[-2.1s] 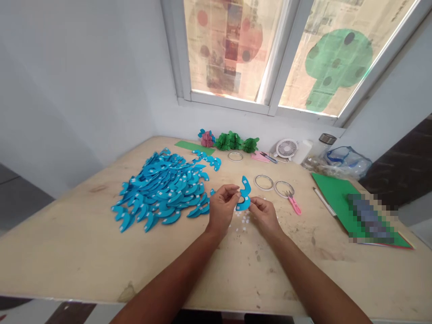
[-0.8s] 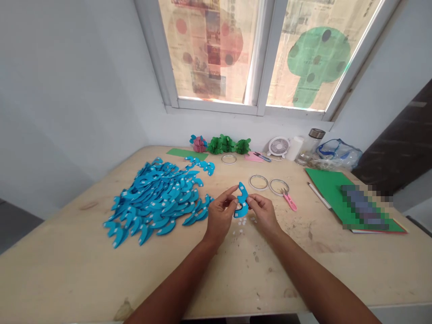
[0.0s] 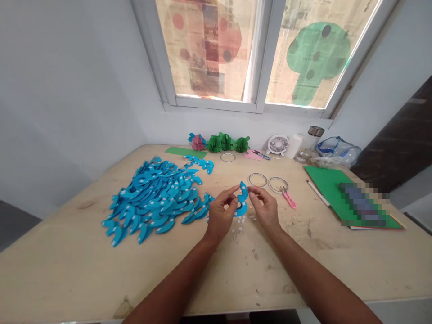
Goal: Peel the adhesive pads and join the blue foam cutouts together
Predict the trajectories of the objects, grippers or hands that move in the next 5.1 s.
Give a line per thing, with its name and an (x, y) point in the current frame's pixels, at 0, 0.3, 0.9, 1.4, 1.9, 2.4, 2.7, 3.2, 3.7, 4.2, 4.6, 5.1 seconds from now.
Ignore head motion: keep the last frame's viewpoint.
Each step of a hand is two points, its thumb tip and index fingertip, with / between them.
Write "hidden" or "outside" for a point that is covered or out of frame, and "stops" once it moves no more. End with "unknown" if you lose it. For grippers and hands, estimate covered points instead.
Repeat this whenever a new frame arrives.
right hand: (251, 195)/(247, 190) (251, 197)/(245, 191) (250, 197)/(247, 196) (250, 197)/(249, 196) (251, 197)/(248, 195) (251, 199)/(247, 198) (251, 198)/(247, 198) (251, 198)/(247, 199) (250, 196)/(250, 196) stops

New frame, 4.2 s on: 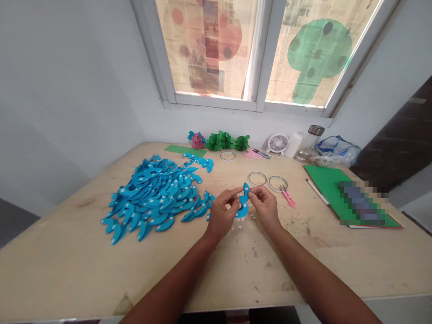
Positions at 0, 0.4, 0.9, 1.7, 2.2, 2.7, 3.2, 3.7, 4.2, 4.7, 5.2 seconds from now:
blue double-crescent foam cutout: (244, 201) (245, 202) (245, 202) (243, 201) (243, 201) (244, 201) (246, 203) (248, 206) (249, 209) (241, 198) (241, 199)
left hand: (239, 201)/(244, 190) (240, 202)/(244, 189) (239, 203)/(245, 190) (239, 201)/(242, 187) (240, 201)/(242, 187) (241, 201)/(244, 188) (242, 203)/(247, 190) (244, 206)/(247, 191) (246, 207)/(249, 195) (238, 198)/(235, 188) (239, 198)/(236, 190)
right hand: (249, 194)/(250, 195) (249, 193)/(252, 194) (249, 193)/(252, 193) (250, 193)/(250, 190) (244, 195)/(244, 201) (245, 194)/(244, 200) (248, 193)/(246, 198) (250, 191)/(247, 193) (251, 191)/(250, 195) (245, 195)/(243, 205) (240, 199)/(243, 207)

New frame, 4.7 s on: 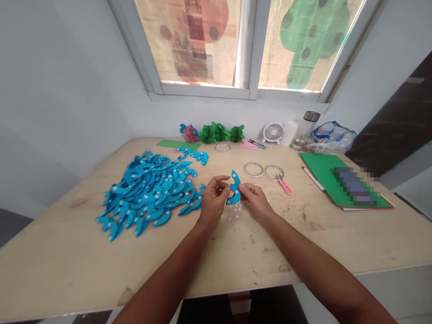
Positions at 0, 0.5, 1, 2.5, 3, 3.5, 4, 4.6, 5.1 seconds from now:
blue double-crescent foam cutout: (236, 189) (236, 189) (232, 187) (233, 183) (233, 183) (231, 182) (232, 183) (234, 185) (232, 188)
left hand: (232, 189)/(229, 179) (233, 189)/(230, 181) (229, 187)/(227, 182) (233, 190)/(234, 187) (233, 188)/(232, 185) (230, 186)/(230, 183) (234, 189)/(233, 186) (232, 188)/(233, 182) (229, 187)/(229, 183)
right hand: (239, 185)/(238, 196) (234, 190)/(238, 197) (232, 193)/(233, 199) (234, 196)/(234, 199) (237, 189)/(233, 199) (240, 185)/(237, 194) (238, 188)/(238, 195) (237, 189)/(238, 198) (235, 192)/(234, 198)

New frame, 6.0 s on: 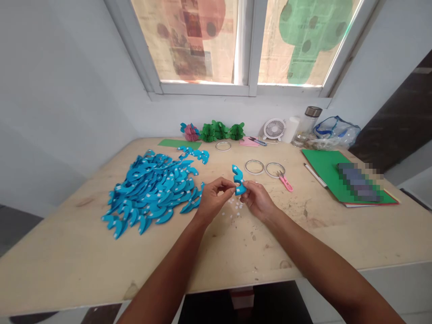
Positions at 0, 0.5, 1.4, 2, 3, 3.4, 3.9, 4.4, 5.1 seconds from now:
left hand: (236, 190)/(236, 191) (237, 190)/(236, 190) (235, 190)/(236, 189) (236, 190)/(236, 188) (238, 191)/(237, 190) (239, 191)/(237, 190) (235, 191)/(237, 190) (235, 190)/(235, 191) (230, 182)/(227, 182)
right hand: (243, 183)/(245, 189) (243, 182)/(243, 190) (242, 182)/(241, 191) (241, 183)/(240, 192) (240, 184)/(240, 193) (239, 184)/(240, 193) (239, 184)/(240, 193) (241, 182)/(240, 192) (237, 185)/(237, 194)

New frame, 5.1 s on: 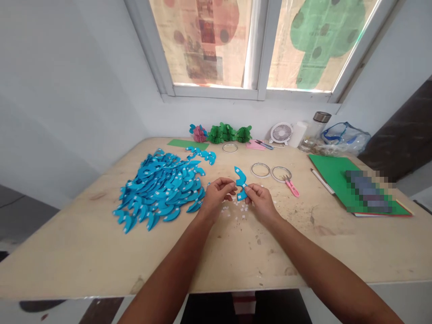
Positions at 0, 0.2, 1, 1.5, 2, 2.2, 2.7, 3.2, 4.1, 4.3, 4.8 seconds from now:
blue double-crescent foam cutout: (242, 184) (238, 188) (242, 197) stops
left hand: (238, 184)/(234, 184) (236, 184)/(231, 179) (241, 190)/(245, 189) (239, 189)/(243, 191) stops

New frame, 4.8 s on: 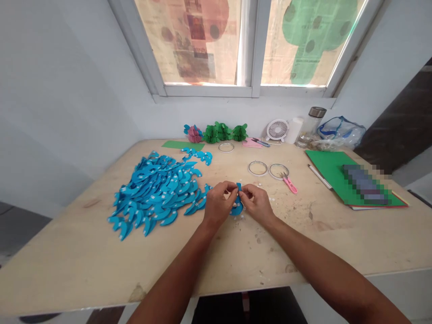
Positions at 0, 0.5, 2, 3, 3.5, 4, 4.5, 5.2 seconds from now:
blue double-crescent foam cutout: (238, 199) (238, 200) (239, 189) (244, 186) stops
right hand: (241, 194)/(240, 198) (241, 196)/(239, 199) (243, 187)/(244, 193) (245, 187)/(247, 193) (244, 188)/(247, 195) (244, 188)/(248, 196) (244, 188)/(249, 196) (247, 185)/(252, 193)

